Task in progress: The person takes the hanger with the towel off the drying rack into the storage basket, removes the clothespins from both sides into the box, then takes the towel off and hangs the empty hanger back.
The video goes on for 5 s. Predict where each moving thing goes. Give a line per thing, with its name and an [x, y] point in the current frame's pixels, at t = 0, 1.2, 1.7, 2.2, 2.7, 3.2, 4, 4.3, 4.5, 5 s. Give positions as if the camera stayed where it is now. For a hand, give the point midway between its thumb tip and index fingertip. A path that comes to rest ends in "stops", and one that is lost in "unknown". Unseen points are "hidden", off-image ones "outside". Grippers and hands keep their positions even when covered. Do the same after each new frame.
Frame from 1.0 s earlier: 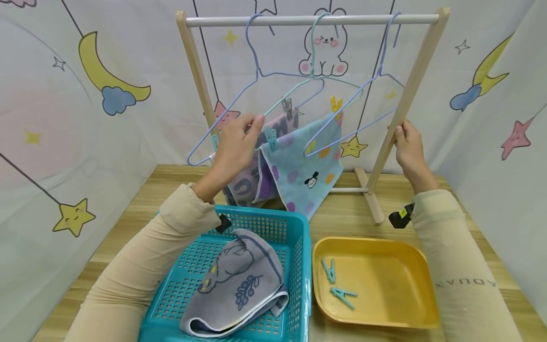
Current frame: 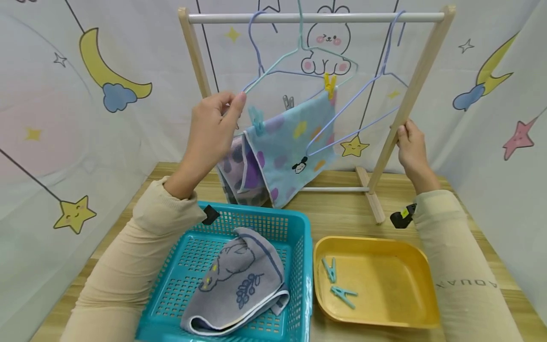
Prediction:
mint green wire hanger: [301, 49] [235, 30] [212, 30] [201, 49] [197, 76] [219, 119] [227, 145] stops
light blue polka-dot towel: [289, 147] [244, 153] [224, 157] [213, 176] [211, 201] [220, 219] [226, 236] stops
yellow clothespin: [330, 86] [289, 83] [279, 88] [279, 109] [287, 140] [295, 177] [297, 195] stops
teal clothespin: [257, 121] [185, 125] [159, 134] [135, 150] [121, 173] [137, 195] [154, 208] [158, 208] [161, 208] [163, 208]
left hand: [239, 107] [152, 108] [110, 118] [80, 128] [67, 154] [91, 176] [112, 193] [119, 194] [122, 196] [126, 197]

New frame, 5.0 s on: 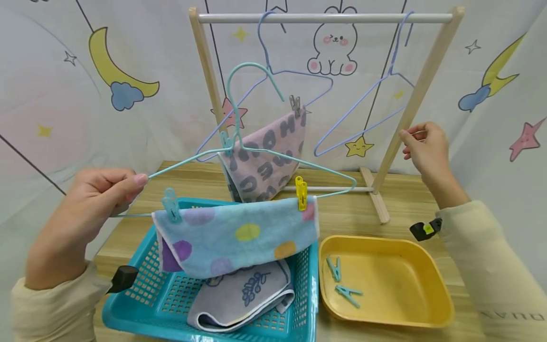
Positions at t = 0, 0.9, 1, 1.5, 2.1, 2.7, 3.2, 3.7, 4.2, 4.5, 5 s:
mint green wire hanger: [237, 145] [236, 148] [236, 150] [238, 159] [237, 168] [239, 169] [240, 169] stops
light blue polka-dot towel: [237, 236] [237, 236] [237, 237] [236, 242] [234, 245] [234, 245] [235, 245] [235, 245] [236, 245] [236, 246] [231, 250]
yellow clothespin: [302, 193] [299, 193] [299, 194] [297, 201] [291, 208] [294, 206] [333, 207] [366, 291] stops
teal clothespin: [172, 205] [173, 208] [173, 210] [175, 215] [174, 219] [176, 219] [177, 217] [178, 218] stops
left hand: [136, 194] [136, 197] [135, 198] [139, 205] [139, 209] [140, 209] [141, 208] [143, 207] [144, 209] stops
right hand: [395, 133] [316, 192] [305, 196] [291, 191] [286, 209] [296, 203] [324, 207] [327, 207] [292, 209] [266, 212] [225, 212]

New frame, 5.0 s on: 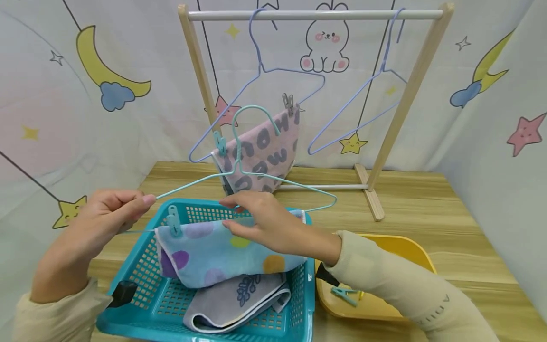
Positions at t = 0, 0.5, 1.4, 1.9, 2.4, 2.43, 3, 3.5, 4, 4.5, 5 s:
light blue polka-dot towel: [227, 251] [226, 256] [223, 262] [222, 261] [226, 256] [226, 256] [232, 251] stops
teal clothespin: [174, 221] [176, 222] [180, 221] [181, 222] [204, 214] [206, 214] [285, 221] [331, 232] [335, 279] stops
right hand: [219, 212] [195, 213] [171, 220] [174, 217] [198, 215] [200, 216] [278, 221] [325, 231] [328, 233] [272, 220] [264, 220]

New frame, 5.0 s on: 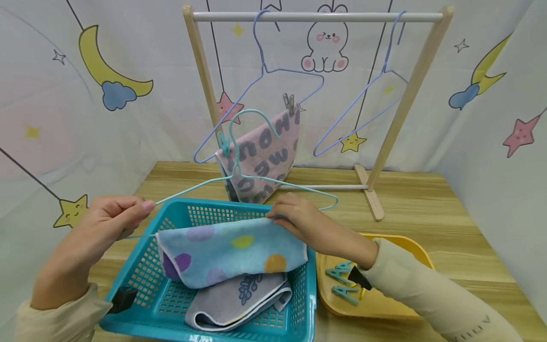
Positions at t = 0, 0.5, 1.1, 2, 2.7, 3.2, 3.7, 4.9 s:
mint green wire hanger: [236, 174] [236, 173] [232, 167] [229, 155] [231, 108] [221, 125] [222, 141] [230, 141]
light blue polka-dot towel: [232, 249] [232, 249] [224, 238] [243, 205] [241, 188] [234, 194] [239, 257] [239, 257]
left hand: [140, 218] [140, 218] [141, 216] [144, 213] [143, 209] [142, 204] [140, 201] [151, 198]
right hand: [265, 218] [263, 216] [254, 201] [253, 160] [265, 125] [254, 144] [237, 200] [290, 202]

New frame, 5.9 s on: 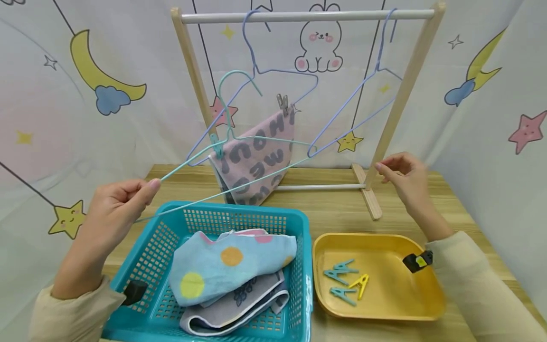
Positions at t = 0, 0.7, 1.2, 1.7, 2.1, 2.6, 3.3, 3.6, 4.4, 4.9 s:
mint green wire hanger: [230, 138] [246, 116] [275, 77] [295, 50] [304, 54] [313, 73] stops
left hand: [152, 196] [170, 174] [197, 134] [225, 104] [241, 105] [253, 122] [249, 129] [233, 122] [208, 130] [209, 137]
right hand: [372, 164] [392, 126] [381, 122] [382, 126] stops

